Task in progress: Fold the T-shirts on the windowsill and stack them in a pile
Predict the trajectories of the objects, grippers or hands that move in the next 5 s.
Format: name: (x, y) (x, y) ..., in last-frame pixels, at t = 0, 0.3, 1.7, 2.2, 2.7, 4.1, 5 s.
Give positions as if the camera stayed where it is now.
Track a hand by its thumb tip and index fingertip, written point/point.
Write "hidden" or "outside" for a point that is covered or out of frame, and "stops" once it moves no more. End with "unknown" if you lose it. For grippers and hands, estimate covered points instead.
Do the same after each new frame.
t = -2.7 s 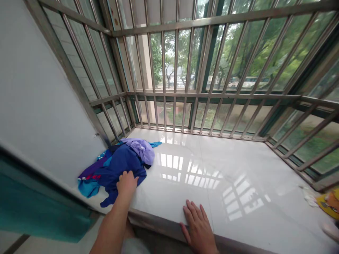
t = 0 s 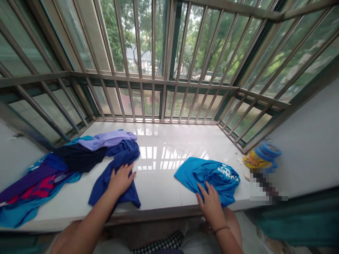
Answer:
bright blue T-shirt with white logos: (208, 178) (198, 180) (179, 91) (164, 154) (160, 229) (147, 215) (167, 114)
navy blue T-shirt: (117, 175) (97, 176) (104, 173) stops
left hand: (133, 173)/(132, 165) (123, 169)/(118, 168) (113, 39)/(116, 41) unknown
right hand: (198, 194)/(198, 184) (186, 197)/(181, 193) (265, 65)/(259, 62) (133, 220)/(126, 216) (156, 249)/(155, 234) (174, 230)/(168, 220) (222, 90)/(221, 89)

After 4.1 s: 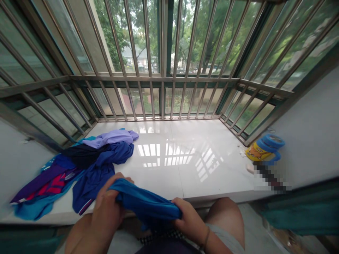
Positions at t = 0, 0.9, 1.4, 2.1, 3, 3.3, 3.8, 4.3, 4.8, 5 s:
bright blue T-shirt with white logos: (148, 206) (163, 111) (173, 167) (177, 180) (173, 181) (173, 181) (172, 180) stops
left hand: (132, 187)/(125, 196) (60, 39)/(65, 40) unknown
right hand: (175, 219)/(169, 211) (216, 82)/(215, 81) (226, 163)/(223, 163) (187, 176)/(186, 167) (187, 177)/(186, 167) (185, 181)/(186, 169) (184, 166)/(184, 157) (180, 157)/(181, 149) (202, 158)/(205, 154) (212, 162)/(215, 164)

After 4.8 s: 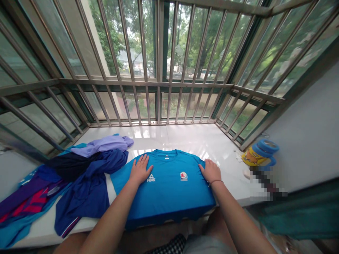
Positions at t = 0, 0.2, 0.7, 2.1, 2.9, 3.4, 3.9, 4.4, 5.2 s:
bright blue T-shirt with white logos: (168, 187) (167, 188) (167, 186) (161, 184) (161, 185) (165, 185) stops
left hand: (151, 165)/(149, 156) (151, 165)/(149, 157) (183, 168)/(184, 160) (188, 164)/(186, 162) (198, 168)/(199, 159) (128, 183)/(121, 193) (145, 182)/(148, 174) (135, 192)/(137, 187) (129, 192)/(135, 182)
right hand: (199, 164)/(202, 160) (210, 168)/(212, 170) (203, 160)/(205, 161) (204, 183)/(204, 183) (198, 191)/(197, 185) (176, 189)/(175, 179) (168, 191)/(169, 180) stops

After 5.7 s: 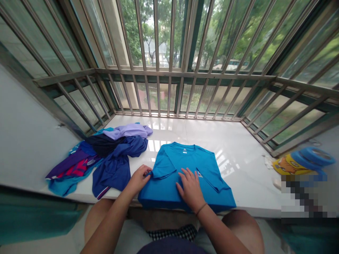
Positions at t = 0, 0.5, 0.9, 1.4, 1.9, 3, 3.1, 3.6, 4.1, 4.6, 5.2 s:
bright blue T-shirt with white logos: (183, 176) (184, 177) (184, 176) (184, 177) (180, 177) (184, 172) (185, 169) (186, 179) (185, 181) (185, 181) (190, 174)
left hand: (149, 175)/(153, 172) (151, 169)/(157, 165) (160, 154)/(160, 147) (162, 155)/(161, 147) (157, 150)/(156, 145) (166, 132)/(160, 133) (165, 131)/(159, 132) (151, 169)/(153, 166) (154, 164)/(152, 162) (162, 155)/(161, 150) (162, 139)/(161, 139)
right hand: (177, 183)/(177, 174) (160, 177)/(158, 176) (160, 177)/(159, 177) (159, 176)/(161, 168) (201, 158)/(200, 156) (213, 138)/(213, 140) (215, 135)/(215, 136) (227, 181)/(224, 181) (220, 171)/(221, 174) (212, 160)/(208, 154) (222, 145)/(218, 143)

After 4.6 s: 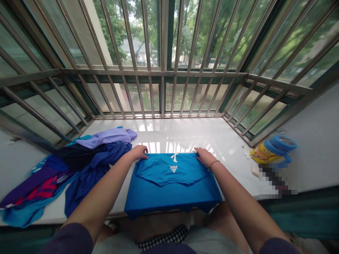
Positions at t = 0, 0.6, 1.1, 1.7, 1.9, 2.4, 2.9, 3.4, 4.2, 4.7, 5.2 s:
bright blue T-shirt with white logos: (173, 182) (176, 175) (176, 184) (175, 185) (174, 180) (176, 182) (176, 183) (176, 188) (174, 175) (195, 174) (177, 178)
left hand: (148, 158)/(147, 154) (145, 143)/(144, 142) (141, 195)/(145, 191) (140, 185)/(142, 182) (142, 177)/(144, 176) (140, 192)/(144, 183) (132, 212)/(143, 206) (127, 210)/(134, 207) (137, 172)/(134, 169) (134, 171)/(132, 171) (152, 175)/(154, 174)
right hand: (197, 157)/(194, 151) (205, 142)/(201, 140) (212, 185)/(206, 182) (212, 186)/(213, 181) (212, 175)/(212, 171) (217, 184)/(218, 180) (231, 204)/(218, 194) (229, 203)/(223, 199) (209, 169)/(212, 171) (228, 162)/(231, 164) (166, 163)/(164, 161)

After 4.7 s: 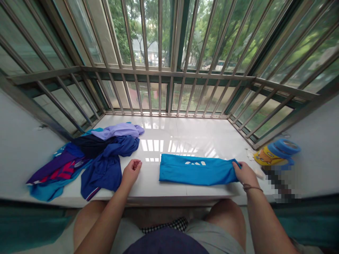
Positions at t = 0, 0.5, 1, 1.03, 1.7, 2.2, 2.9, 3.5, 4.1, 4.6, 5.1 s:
bright blue T-shirt with white logos: (199, 170) (183, 169) (179, 169) (179, 169) (187, 165) (221, 162) (198, 162) (230, 158) (236, 159) stops
navy blue T-shirt: (106, 166) (106, 166) (106, 166) (106, 166) (106, 166) (106, 166) (106, 166) (106, 166) (105, 162) (139, 173) (186, 200)
left hand: (142, 162)/(140, 163) (159, 168)/(159, 167) (160, 163)/(160, 166) (161, 163)/(160, 166) (158, 168)/(159, 172) (163, 170)/(162, 177) (163, 170)/(162, 177) (163, 171)/(161, 178) (130, 167)/(124, 166) (156, 194)/(156, 196) (172, 253)/(173, 191)
right hand: (231, 162)/(234, 164) (172, 157)/(170, 155) (159, 180)/(157, 175) (158, 182)/(157, 177) (170, 173)/(167, 171) (200, 156)/(200, 154) (202, 151)/(207, 150) (242, 153)/(249, 155) (189, 189)/(187, 181) (177, 203)/(174, 185) (187, 191)/(182, 191)

